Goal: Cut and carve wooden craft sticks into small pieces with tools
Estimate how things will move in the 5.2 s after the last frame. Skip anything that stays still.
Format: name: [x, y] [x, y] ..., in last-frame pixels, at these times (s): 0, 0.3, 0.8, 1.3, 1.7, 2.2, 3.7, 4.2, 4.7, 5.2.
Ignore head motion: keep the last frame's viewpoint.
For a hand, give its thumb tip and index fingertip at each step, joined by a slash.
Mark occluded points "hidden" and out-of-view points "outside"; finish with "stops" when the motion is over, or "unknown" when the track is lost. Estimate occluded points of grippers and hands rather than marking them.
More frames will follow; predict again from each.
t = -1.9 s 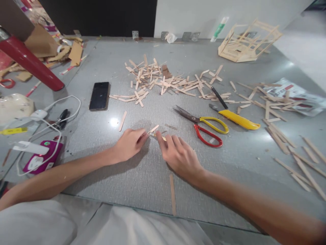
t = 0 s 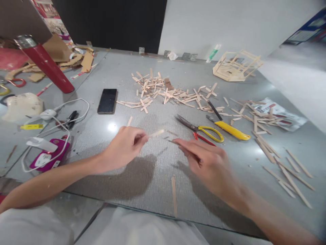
notched wooden craft stick: [152, 136] [160, 146] [161, 154] [161, 159] [160, 159] [164, 157] [154, 140] stops
slim metal craft knife: [179, 144] [182, 146] [194, 153] [188, 156] [186, 156] [194, 156] [168, 149] stops
left hand: [147, 137]/[142, 148] [156, 145]/[153, 154] [157, 154]/[162, 156] [156, 157]/[156, 165] [156, 156]/[154, 162] [163, 159]/[164, 164] [150, 142]/[142, 150] [150, 142]/[145, 151] stops
right hand: [185, 147]/[173, 141] [172, 150]/[170, 141] [172, 150]/[174, 166] [168, 153]/[173, 171] [167, 154]/[171, 170] [172, 151]/[173, 165] [169, 149]/[161, 141] [170, 148]/[162, 142] stops

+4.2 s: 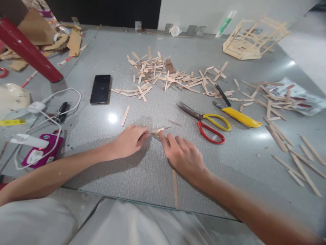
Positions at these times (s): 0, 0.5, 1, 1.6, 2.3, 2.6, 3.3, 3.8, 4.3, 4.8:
notched wooden craft stick: [153, 133] [153, 132] [154, 132] [153, 131] [151, 130] [153, 133] [153, 134] [153, 134] [160, 135] [169, 141]
slim metal craft knife: [168, 140] [167, 141] [167, 140] [167, 139] [167, 136] [166, 138] [164, 137] [165, 137] [179, 132] [198, 143]
left hand: [149, 134]/[144, 143] [150, 134]/[146, 144] [150, 134]/[144, 144] [149, 134]/[142, 143] [149, 133]/[143, 142] [149, 135]/[144, 143] [149, 135]/[143, 145] [148, 135]/[142, 145] [159, 139]/[162, 144] [166, 138]/[168, 151]
right hand: [170, 140]/[162, 133] [169, 140]/[162, 134] [168, 141]/[163, 134] [168, 140]/[164, 133] [180, 142]/[168, 135] [171, 141]/[163, 133] [173, 142]/[162, 135] [167, 139]/[158, 136] [167, 135]/[169, 137] [179, 138]/[178, 145]

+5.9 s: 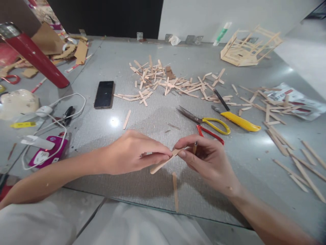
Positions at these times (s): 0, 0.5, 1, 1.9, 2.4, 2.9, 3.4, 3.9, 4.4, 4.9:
notched wooden craft stick: [168, 159] [168, 161] [168, 161] [168, 166] [166, 165] [164, 163] [162, 163] [168, 153] [165, 148] [157, 135]
slim metal craft knife: [195, 148] [190, 149] [189, 149] [188, 153] [184, 153] [183, 150] [181, 151] [195, 149] [194, 148] [177, 136]
left hand: [165, 156]/[171, 159] [159, 157]/[161, 163] [160, 160]/[161, 165] [162, 166]/[169, 168] [161, 164]/[165, 170] [158, 161]/[161, 167] [156, 160]/[159, 167] [154, 142]/[148, 154] [157, 139]/[157, 145] [151, 136]/[148, 147]
right hand: [176, 149]/[175, 150] [172, 152]/[172, 154] [172, 150]/[172, 154] [173, 158]/[173, 158] [168, 157]/[170, 159] [167, 154]/[168, 156] [163, 153]/[165, 156] [179, 143]/[184, 153] [179, 141]/[182, 149] [178, 140]/[172, 136]

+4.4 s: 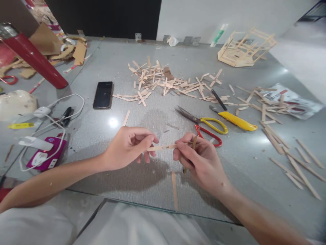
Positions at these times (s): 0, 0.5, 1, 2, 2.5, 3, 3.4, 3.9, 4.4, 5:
notched wooden craft stick: [164, 148] [155, 136] [153, 137] [154, 137] [153, 138] [153, 142] [148, 133] [152, 138] stops
slim metal craft knife: [193, 148] [175, 136] [162, 144] [173, 147] [174, 146] [175, 151] [178, 153] [164, 143] [165, 144] [165, 140]
left hand: [156, 139]/[156, 145] [150, 136]/[147, 147] [150, 137]/[143, 147] [151, 137]/[141, 146] [149, 138]/[143, 148] [149, 140]/[140, 149] [146, 136]/[139, 146] [150, 139]/[139, 146] [150, 139]/[143, 149] [149, 139]/[144, 148]
right hand: [177, 141]/[181, 149] [177, 140]/[170, 136] [170, 146]/[161, 139] [167, 147]/[158, 139] [167, 145]/[159, 139] [166, 146]/[165, 141] [166, 147]/[166, 143] [165, 144]/[164, 139] [174, 146]/[164, 140] [165, 141]/[162, 146]

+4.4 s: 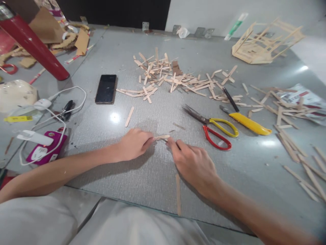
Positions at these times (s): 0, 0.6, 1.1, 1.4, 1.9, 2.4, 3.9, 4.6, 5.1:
notched wooden craft stick: [158, 138] [158, 138] [159, 138] [159, 139] [161, 140] [164, 136] [156, 131] stops
slim metal craft knife: [170, 144] [170, 140] [175, 139] [178, 139] [178, 139] [183, 132] [178, 141] [181, 143] [180, 142]
left hand: [154, 138]/[146, 148] [153, 138]/[147, 147] [155, 137]/[147, 148] [156, 139]/[147, 148] [156, 140]/[148, 149] [157, 136]/[153, 149] [152, 129]/[148, 140] [154, 132]/[149, 142] [154, 132]/[149, 142]
right hand: [179, 147]/[169, 140] [170, 141]/[166, 146] unknown

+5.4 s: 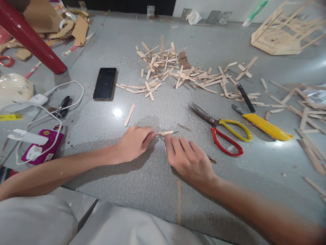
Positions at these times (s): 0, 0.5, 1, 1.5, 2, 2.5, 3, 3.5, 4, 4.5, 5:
notched wooden craft stick: [160, 134] [162, 134] [161, 133] [161, 134] [158, 132] [166, 134] [168, 137] [156, 129] [161, 128] [157, 130] [160, 131]
slim metal craft knife: [185, 148] [186, 145] [185, 148] [187, 153] [196, 155] [187, 134] [194, 127] [168, 130] [170, 130] [169, 133] [170, 134]
left hand: [156, 133]/[149, 144] [157, 134]/[151, 145] [156, 135]/[147, 144] [157, 135]/[149, 144] [155, 133]/[147, 143] [159, 135]/[159, 147] [166, 145]/[173, 145] [154, 129]/[154, 139] [159, 134]/[160, 132] [160, 136]/[164, 120] [157, 133]/[166, 135]
right hand: [172, 142]/[165, 141] [171, 141]/[165, 139] [172, 144]/[167, 136] [173, 144]/[169, 139] [183, 143]/[180, 141] [177, 136]/[176, 128] [179, 125]/[178, 135] [172, 133]/[166, 130] [175, 136]/[166, 125] [173, 138]/[162, 127] [173, 137]/[165, 126]

